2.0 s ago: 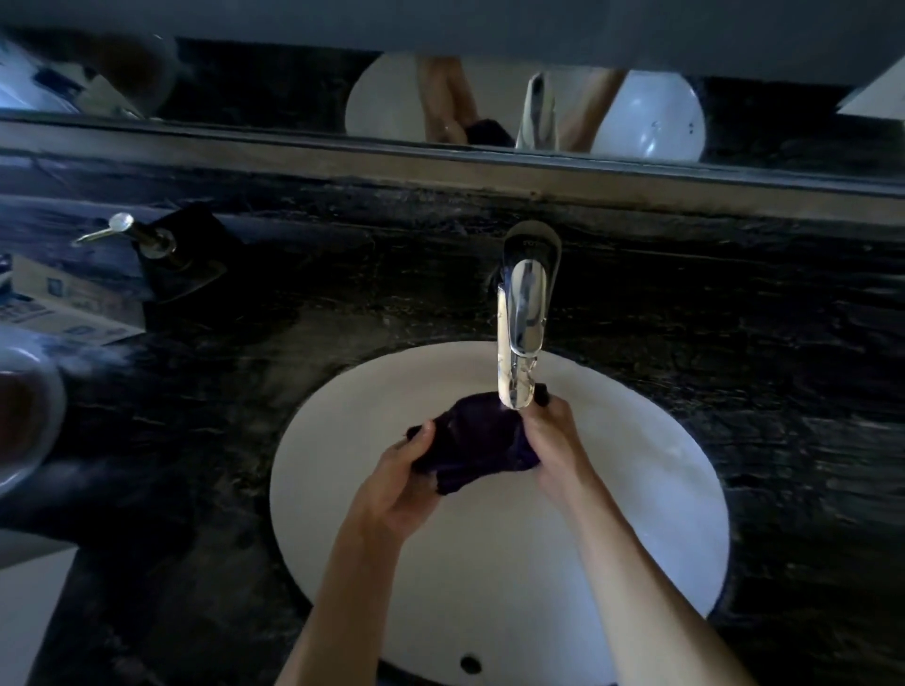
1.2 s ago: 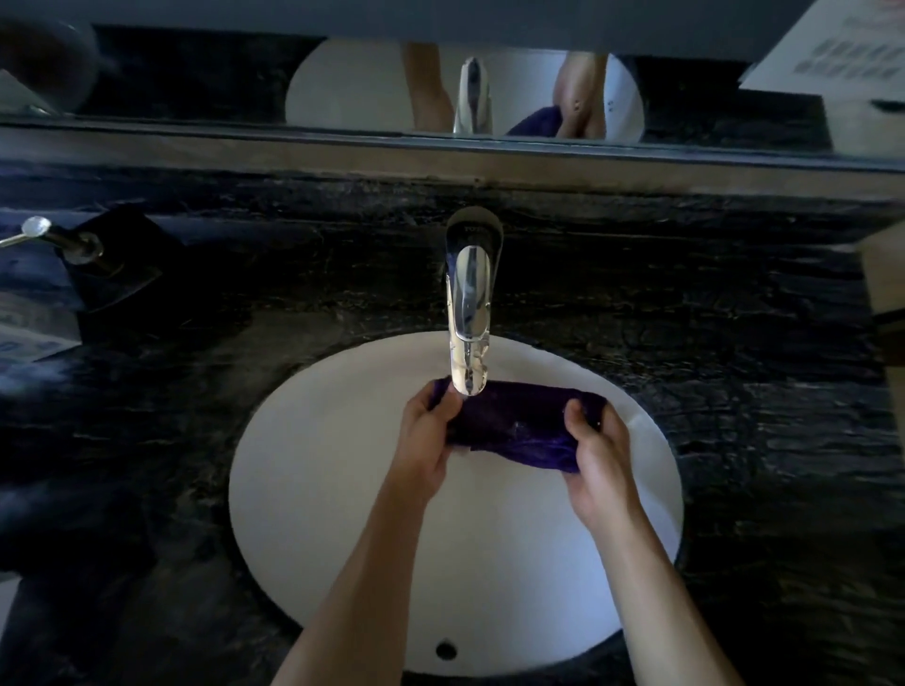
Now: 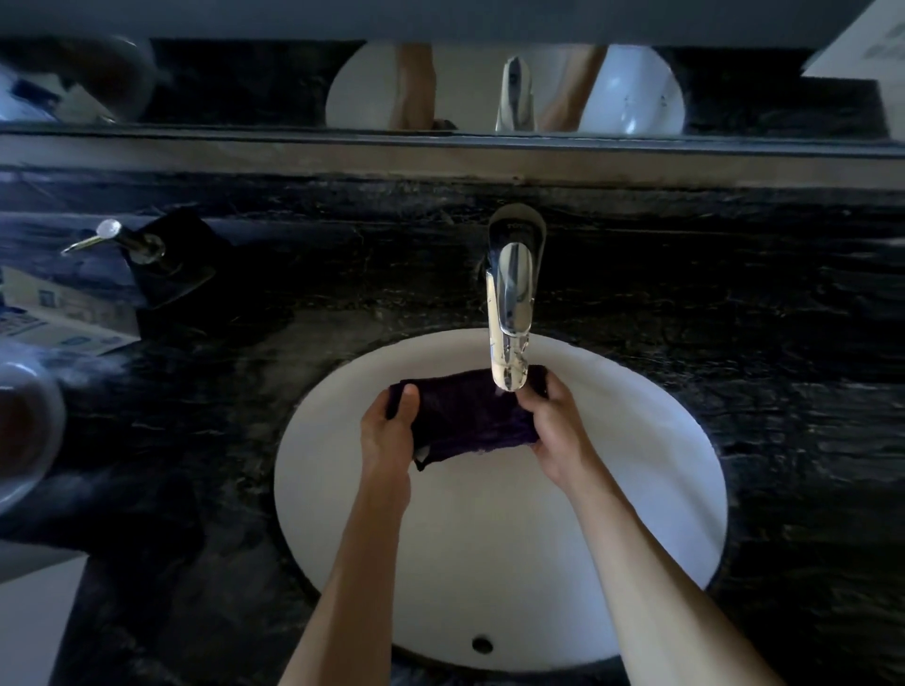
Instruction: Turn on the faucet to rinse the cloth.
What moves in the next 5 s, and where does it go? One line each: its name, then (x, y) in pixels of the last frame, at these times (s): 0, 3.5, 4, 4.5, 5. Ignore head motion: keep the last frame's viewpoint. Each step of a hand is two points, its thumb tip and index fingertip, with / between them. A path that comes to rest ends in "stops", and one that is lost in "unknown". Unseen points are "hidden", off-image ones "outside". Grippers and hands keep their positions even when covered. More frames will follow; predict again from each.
purple cloth: (467, 416) (492, 411) (498, 399) (468, 417) (471, 413)
right hand: (514, 382)/(504, 378) (522, 344)/(502, 373) (471, 369)/(487, 362) (503, 358)/(485, 381) (502, 409)/(499, 383)

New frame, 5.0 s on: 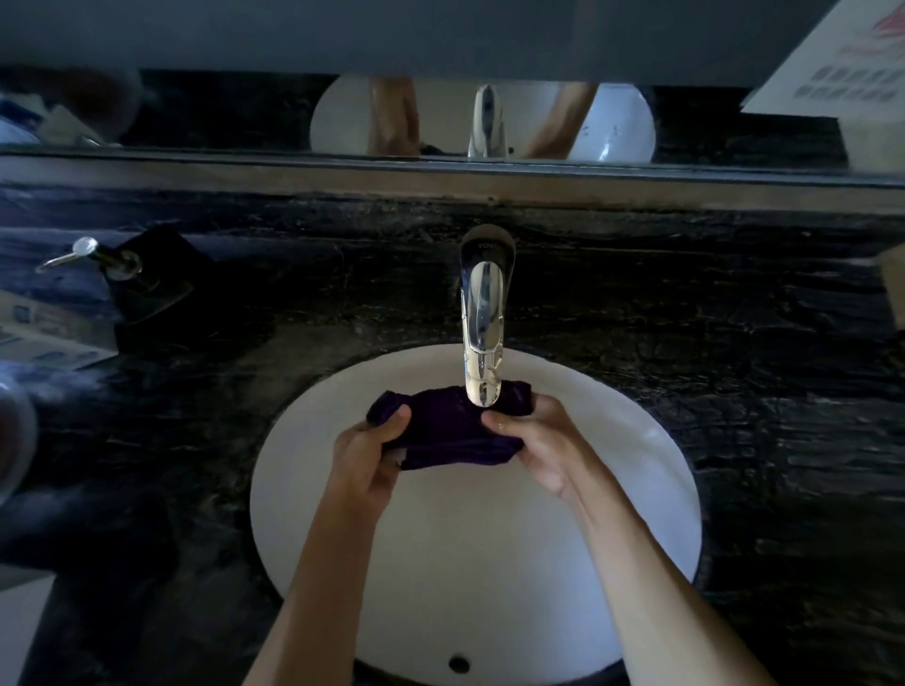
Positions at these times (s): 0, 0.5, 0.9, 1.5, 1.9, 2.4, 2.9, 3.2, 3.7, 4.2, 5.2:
purple cloth: (451, 427) (506, 423) (527, 420) (454, 411) (473, 418) (459, 434) (436, 434) (461, 420) (486, 413) (539, 435) (431, 408)
left hand: (415, 414)/(418, 409) (431, 392)/(463, 396) (477, 403)/(487, 389) (413, 394)/(411, 375) (458, 392)/(476, 396) (435, 391)/(451, 408) (387, 414)/(386, 408) (417, 409)/(423, 402) (441, 393)/(444, 389) (479, 410)/(495, 406) (373, 384)/(384, 377)
right hand: (482, 424)/(479, 398) (549, 392)/(539, 392) (571, 396)/(568, 385) (503, 380)/(492, 375) (447, 409)/(458, 393) (483, 371)/(467, 394) (473, 402)/(463, 397) (509, 382)/(493, 385) (523, 405)/(518, 381) (583, 405)/(573, 393) (486, 376)/(475, 369)

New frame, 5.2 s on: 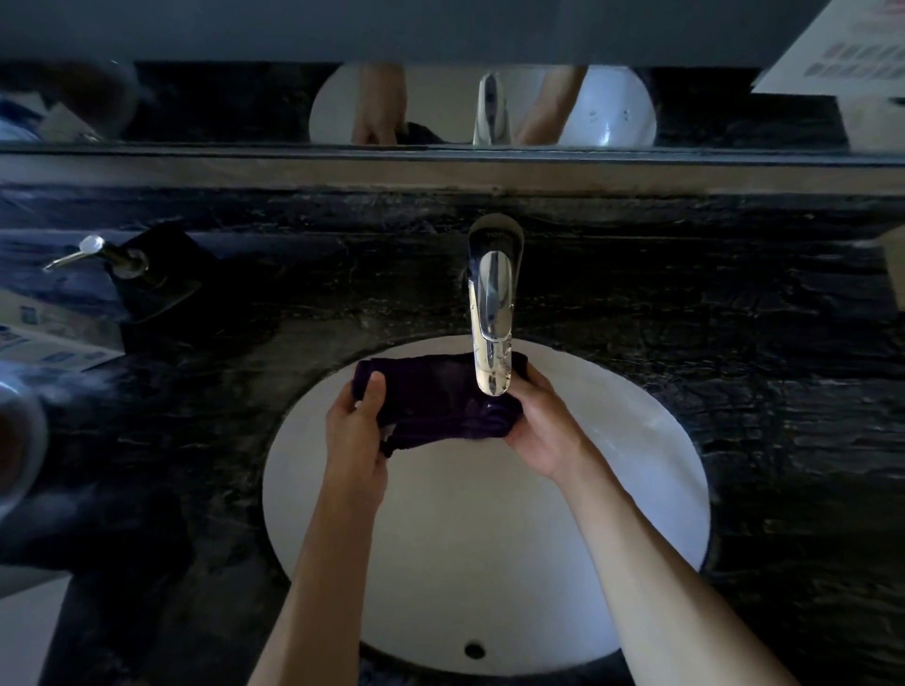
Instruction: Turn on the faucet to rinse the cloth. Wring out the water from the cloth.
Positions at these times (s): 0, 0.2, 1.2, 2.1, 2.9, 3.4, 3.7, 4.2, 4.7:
purple cloth: (438, 399) (466, 405) (492, 419) (477, 415) (484, 464) (481, 512) (499, 537) (537, 559) (550, 594)
left hand: (380, 377)/(390, 370) (402, 399)/(422, 395) (469, 398)/(496, 388) (454, 389)/(507, 379) (444, 448)/(485, 432) (455, 500)/(451, 460) (479, 530)/(486, 511) (563, 627)/(527, 522) (520, 544)/(626, 583)
right hand: (492, 366)/(481, 360) (510, 371)/(490, 367) (604, 420)/(600, 400) (483, 333)/(481, 364) (543, 454)/(504, 451) (557, 500)/(528, 480) (553, 500)/(527, 487) (532, 519)/(510, 499) (531, 517)/(506, 518)

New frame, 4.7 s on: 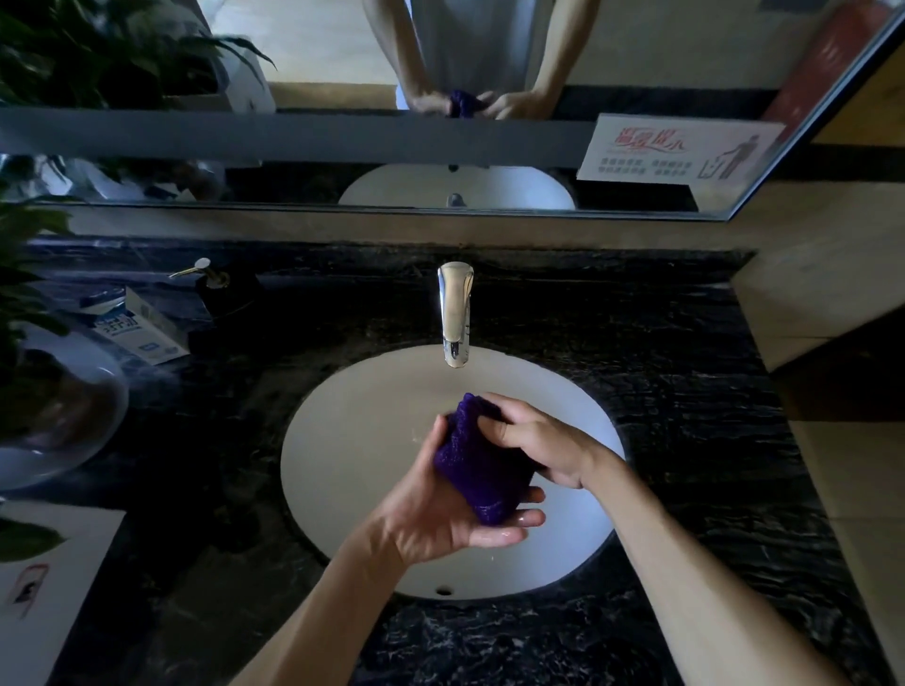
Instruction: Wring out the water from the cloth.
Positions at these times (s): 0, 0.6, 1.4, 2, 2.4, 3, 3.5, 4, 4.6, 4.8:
purple cloth: (484, 461) (487, 445) (466, 424) (461, 430) (466, 437) (468, 424) (471, 430) (463, 439) (465, 460) (470, 467)
left hand: (458, 405)/(536, 462) (508, 445)/(525, 445) (488, 444)/(500, 431) (499, 456)/(516, 460) (495, 476)/(492, 468) (498, 469)/(506, 457) (498, 482)/(498, 468) (499, 478)/(489, 446) (460, 465)/(456, 439) (468, 460)/(459, 442)
right hand: (471, 413)/(457, 422) (460, 412)/(484, 432) (474, 370)/(460, 394) (420, 425)/(440, 418) (446, 426)/(470, 422) (455, 419)/(428, 402) (463, 422)/(487, 433) (437, 405)/(466, 424) (460, 413)/(461, 438) (467, 420)/(470, 438)

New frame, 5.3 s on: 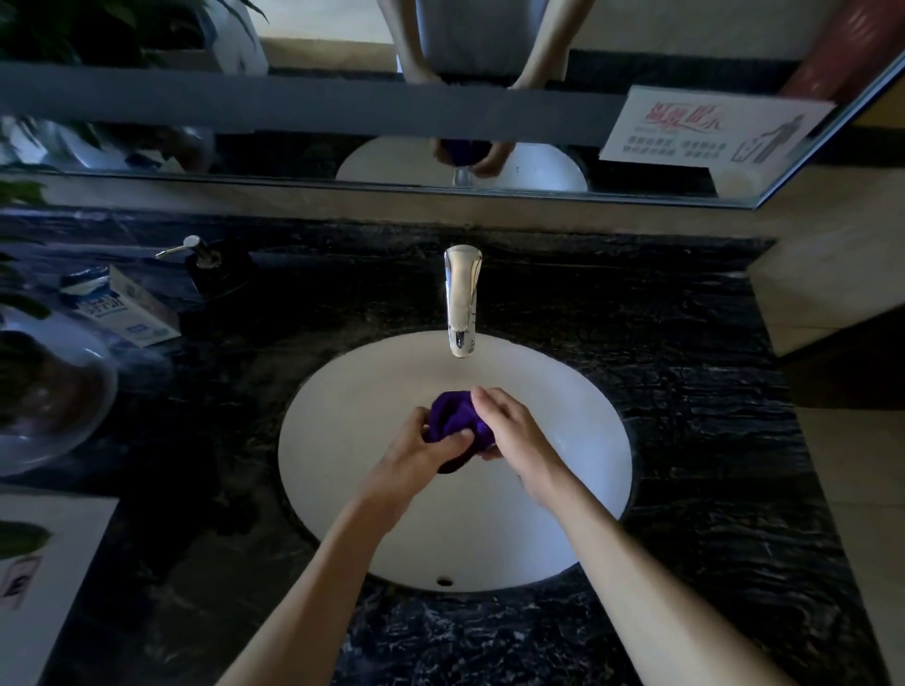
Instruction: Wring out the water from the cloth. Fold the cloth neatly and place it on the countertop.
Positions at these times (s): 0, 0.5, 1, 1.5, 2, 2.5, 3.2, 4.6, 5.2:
purple cloth: (458, 427) (458, 440) (468, 442) (486, 471) (500, 492) (500, 501) (780, 573) (759, 521) (791, 508)
left hand: (474, 431)/(457, 418) (449, 430)/(455, 425) (456, 448)/(458, 443) (436, 441)/(449, 418) (462, 449)/(454, 454) (489, 471)/(491, 477) (703, 517)/(714, 499) (731, 593)/(731, 579) (720, 445)/(733, 446)
right hand: (472, 389)/(460, 406) (475, 438)/(479, 415) (523, 419)/(506, 403) (547, 472)/(522, 447) (507, 463)/(502, 460) (538, 467)/(523, 470) (871, 520)/(879, 506) (839, 581)/(868, 603) (874, 457)/(874, 437)

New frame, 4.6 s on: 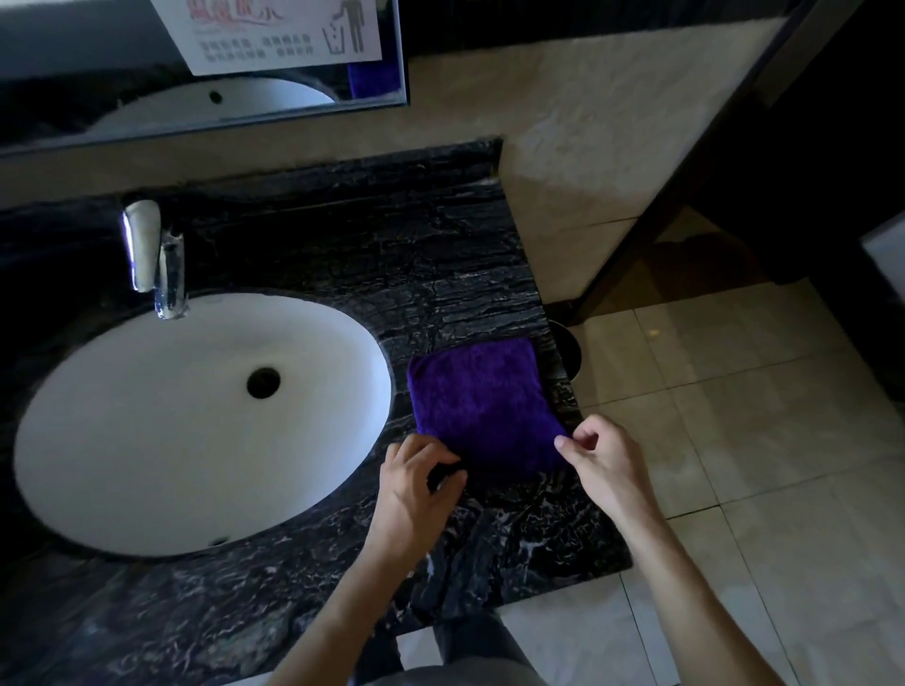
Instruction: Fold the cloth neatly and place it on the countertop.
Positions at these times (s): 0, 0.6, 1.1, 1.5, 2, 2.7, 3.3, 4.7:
purple cloth: (485, 405) (473, 383) (461, 339) (457, 342) (464, 361) (475, 362) (484, 360) (482, 367)
left hand: (460, 475)/(457, 463) (403, 341)/(411, 339) (379, 254)/(386, 235) (390, 385)/(386, 381) (396, 414)/(390, 418) (440, 447)/(441, 450) (468, 477)/(467, 475) (453, 495)/(460, 497)
right hand: (559, 439)/(576, 451) (542, 318)/(535, 301) (513, 219)/(508, 222) (433, 384)/(451, 381) (506, 443)/(511, 443) (554, 427)/(566, 438) (585, 448)/(587, 446) (580, 471)/(572, 462)

